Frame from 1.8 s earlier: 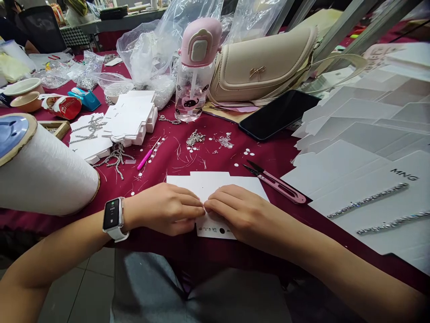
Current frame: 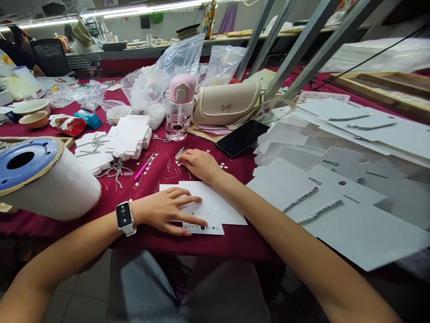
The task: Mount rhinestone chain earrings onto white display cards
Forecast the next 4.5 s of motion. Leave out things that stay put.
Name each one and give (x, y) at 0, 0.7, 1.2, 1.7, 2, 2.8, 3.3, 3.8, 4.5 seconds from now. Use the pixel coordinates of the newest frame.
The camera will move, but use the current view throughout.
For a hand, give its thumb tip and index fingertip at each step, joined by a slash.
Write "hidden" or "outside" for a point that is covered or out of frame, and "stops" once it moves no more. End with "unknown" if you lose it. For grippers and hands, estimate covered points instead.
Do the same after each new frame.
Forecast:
left hand: (189, 234)/(206, 225) (191, 234)/(208, 224) (191, 236)/(208, 216) (191, 235)/(207, 213) (191, 235)/(209, 213) (192, 205)/(191, 202) (189, 207)/(186, 208) (189, 217)/(187, 208) (191, 217)/(191, 211)
right hand: (181, 161)/(177, 162) (207, 187)/(204, 191) (212, 208)/(211, 213) (213, 209)/(208, 214) (212, 209)/(209, 215) (208, 206)/(208, 209) (206, 206)/(205, 212) (203, 211)/(204, 210) (206, 212)/(204, 213)

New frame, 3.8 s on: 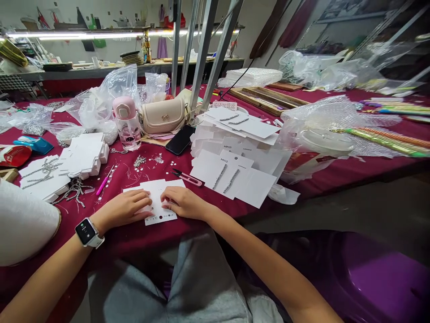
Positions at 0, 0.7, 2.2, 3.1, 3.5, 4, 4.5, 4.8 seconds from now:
left hand: (151, 214)/(150, 208) (153, 213)/(154, 210) (149, 228)/(154, 215) (144, 219)/(152, 210) (144, 219)/(153, 208) (144, 216)/(153, 207) stops
right hand: (162, 206)/(163, 205) (164, 206)/(164, 207) (157, 167)/(155, 167) (156, 174)/(155, 176) (156, 199)/(152, 203) (156, 199)/(153, 204) stops

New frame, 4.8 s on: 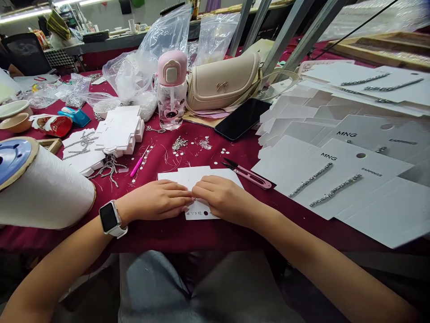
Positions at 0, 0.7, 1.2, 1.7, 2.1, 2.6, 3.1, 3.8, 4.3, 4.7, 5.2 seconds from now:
right hand: (199, 193)/(196, 200) (203, 193)/(198, 200) (204, 193)/(199, 200) (208, 195)/(199, 201) (209, 197)/(199, 202) (206, 195)/(196, 200) (198, 199)/(192, 199) (197, 198)/(199, 205) (196, 198)/(198, 206) (193, 198)/(198, 206) (191, 198)/(196, 207)

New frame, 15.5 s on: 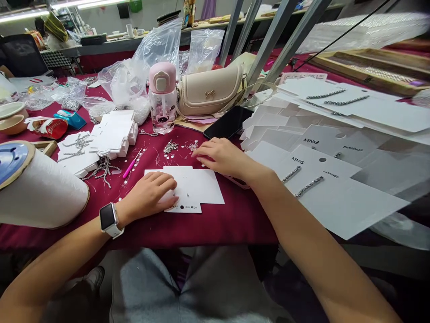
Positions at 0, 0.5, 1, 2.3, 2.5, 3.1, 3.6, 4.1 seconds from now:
white earring display card: (181, 188) (177, 198) (176, 192) stops
left hand: (177, 199)/(176, 193) (172, 227)/(188, 219) (174, 218)/(182, 208) (174, 215)/(183, 203) (175, 215)/(184, 203) (174, 210)/(183, 204) (174, 209)/(181, 205) (176, 209)/(178, 207)
right hand: (197, 156)/(191, 156) (199, 168)/(194, 170) (200, 162)/(196, 166) (186, 196)/(184, 199) (186, 195)/(184, 198) (188, 194)/(187, 202) (186, 194)/(187, 202) (183, 194)/(187, 203)

